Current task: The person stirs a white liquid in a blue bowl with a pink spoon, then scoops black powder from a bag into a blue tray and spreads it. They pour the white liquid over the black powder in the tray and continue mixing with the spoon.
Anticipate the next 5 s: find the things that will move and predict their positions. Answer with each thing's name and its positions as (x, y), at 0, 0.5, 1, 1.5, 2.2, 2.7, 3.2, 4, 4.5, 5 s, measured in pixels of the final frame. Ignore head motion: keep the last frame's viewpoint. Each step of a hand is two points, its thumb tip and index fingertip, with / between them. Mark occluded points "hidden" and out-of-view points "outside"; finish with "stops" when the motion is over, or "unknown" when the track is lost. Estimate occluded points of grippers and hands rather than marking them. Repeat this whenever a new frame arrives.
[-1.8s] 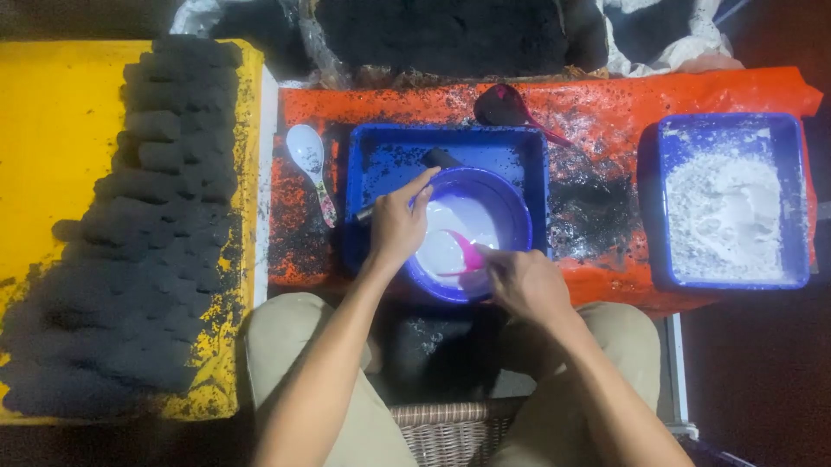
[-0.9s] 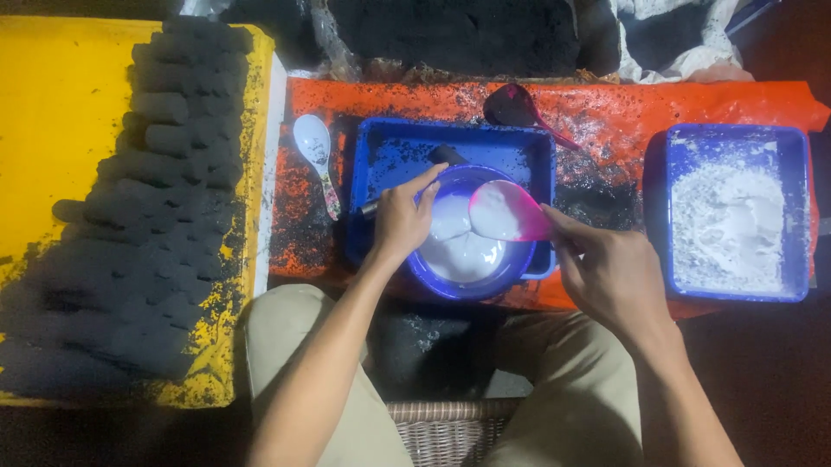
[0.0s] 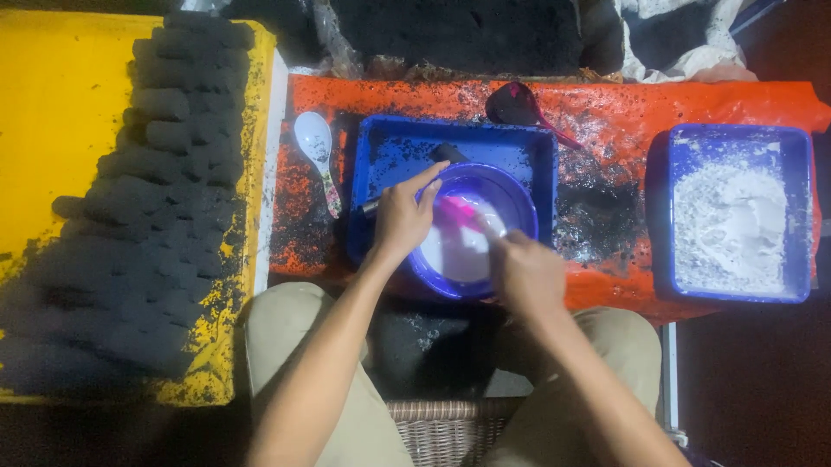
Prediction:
pink plastic spoon: (470, 217) (502, 228) (457, 269) (475, 203) (483, 203) (511, 222) (474, 259) (503, 239) (459, 248) (479, 202)
right hand: (497, 254)/(489, 246) (534, 278)/(516, 236) (486, 304)/(467, 272) (506, 243)/(484, 206) (504, 245)/(503, 228) (540, 266)/(522, 228) (501, 300)/(479, 265) (530, 284)/(510, 245) (491, 291)/(472, 252) (501, 247)/(497, 228)

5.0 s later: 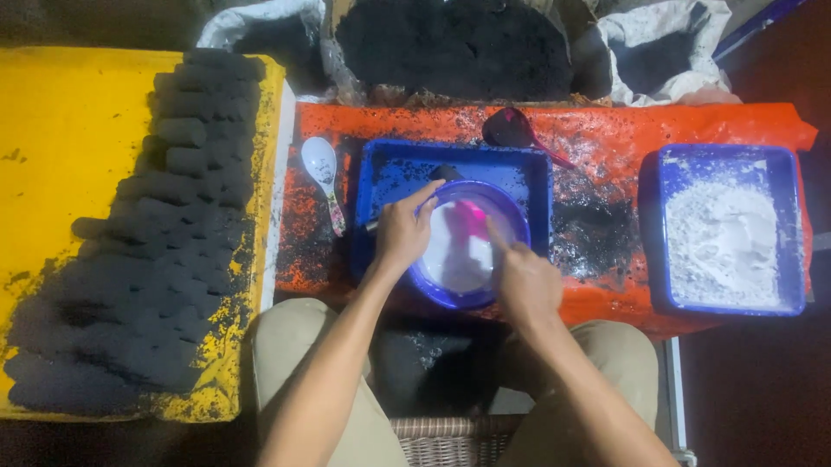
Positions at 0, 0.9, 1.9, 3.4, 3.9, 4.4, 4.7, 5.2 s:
pink plastic spoon: (478, 221) (447, 264) (503, 246) (499, 246) (449, 275) (467, 223) (463, 276) (465, 227)
right hand: (500, 262)/(496, 245) (473, 308)/(460, 282) (533, 287)/(514, 249) (527, 287)/(509, 250) (486, 310)/(466, 279) (493, 261)/(478, 238) (498, 314)/(475, 276) (487, 270)/(476, 250)

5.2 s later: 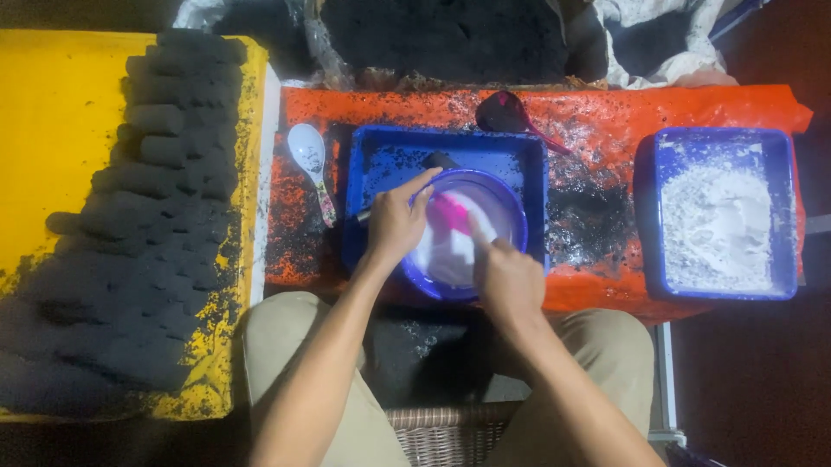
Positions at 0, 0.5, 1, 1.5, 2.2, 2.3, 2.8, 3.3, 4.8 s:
pink plastic spoon: (460, 217) (496, 226) (489, 255) (462, 260) (502, 238) (504, 237) (496, 241) (478, 220) (482, 212)
right hand: (483, 261)/(471, 241) (534, 264)/(508, 231) (523, 276)/(506, 262) (483, 283)/(471, 272) (537, 266)/(520, 248) (539, 262)/(525, 246) (546, 271)/(521, 244) (508, 253)/(491, 222) (504, 245)/(491, 209)

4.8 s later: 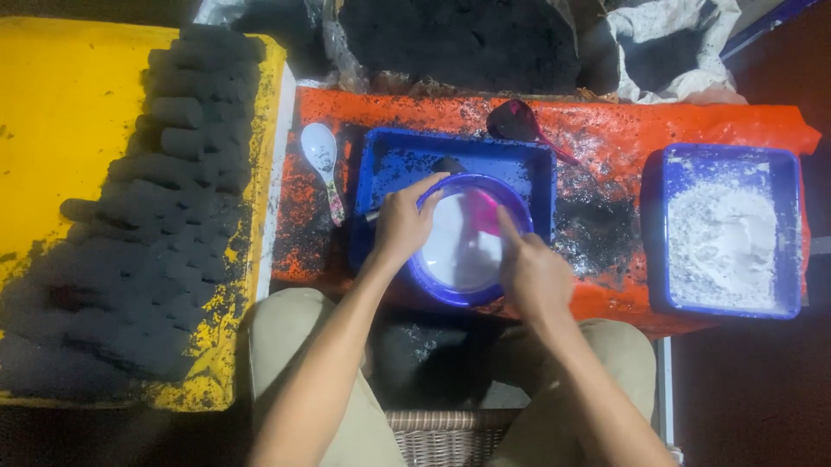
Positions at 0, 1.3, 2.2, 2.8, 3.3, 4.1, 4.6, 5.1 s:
pink plastic spoon: (490, 214) (502, 219) (485, 208) (508, 219) (472, 265) (487, 254) (450, 246) (487, 214)
right hand: (510, 248)/(499, 212) (529, 266)/(512, 225) (506, 252)/(490, 216) (526, 260)/(515, 222) (503, 302)/(484, 277) (515, 300)/(496, 256) (483, 285)/(463, 250) (508, 253)/(497, 215)

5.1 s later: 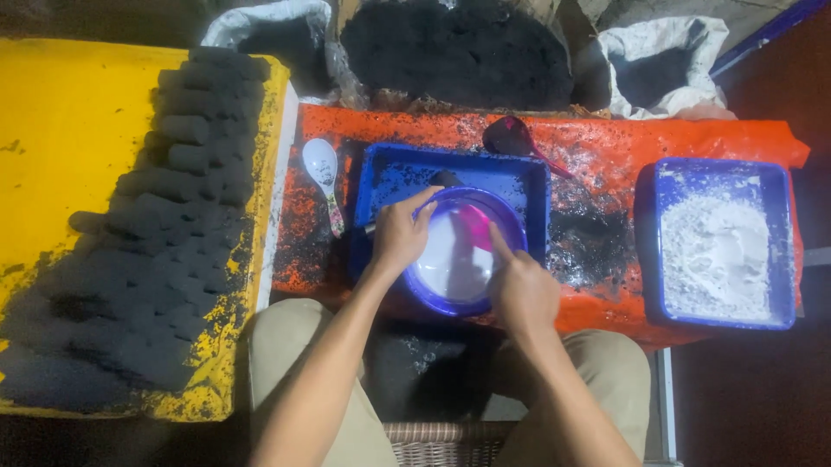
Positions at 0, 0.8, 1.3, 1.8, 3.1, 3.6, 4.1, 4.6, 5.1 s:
pink plastic spoon: (482, 228) (465, 231) (500, 241) (471, 281) (448, 256) (496, 233) (489, 277) (446, 265) (495, 236)
right hand: (502, 266)/(491, 230) (486, 270)/(471, 237) (516, 285)/(508, 247) (504, 314)/(478, 270) (472, 286)/(456, 258) (513, 267)/(504, 234) (520, 303)/(496, 262) (475, 302)/(458, 265) (510, 274)/(502, 255)

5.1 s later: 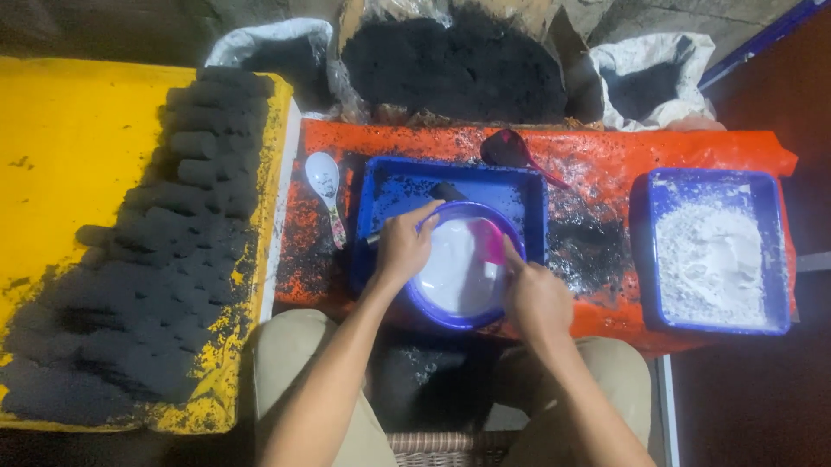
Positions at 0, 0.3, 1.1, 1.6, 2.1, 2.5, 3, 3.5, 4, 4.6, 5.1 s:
pink plastic spoon: (493, 243) (444, 273) (455, 284) (472, 240) (496, 268) (444, 265) (491, 242) (486, 285) (448, 268) (478, 239) (483, 259)
right hand: (508, 279)/(500, 261) (468, 304)/(456, 275) (475, 316)/(460, 286) (491, 278)/(483, 243) (517, 311)/(509, 268) (473, 302)/(456, 268) (505, 277)/(497, 241) (511, 315)/(493, 271) (466, 300)/(460, 292) (498, 277)/(490, 240) (509, 293)/(494, 260)

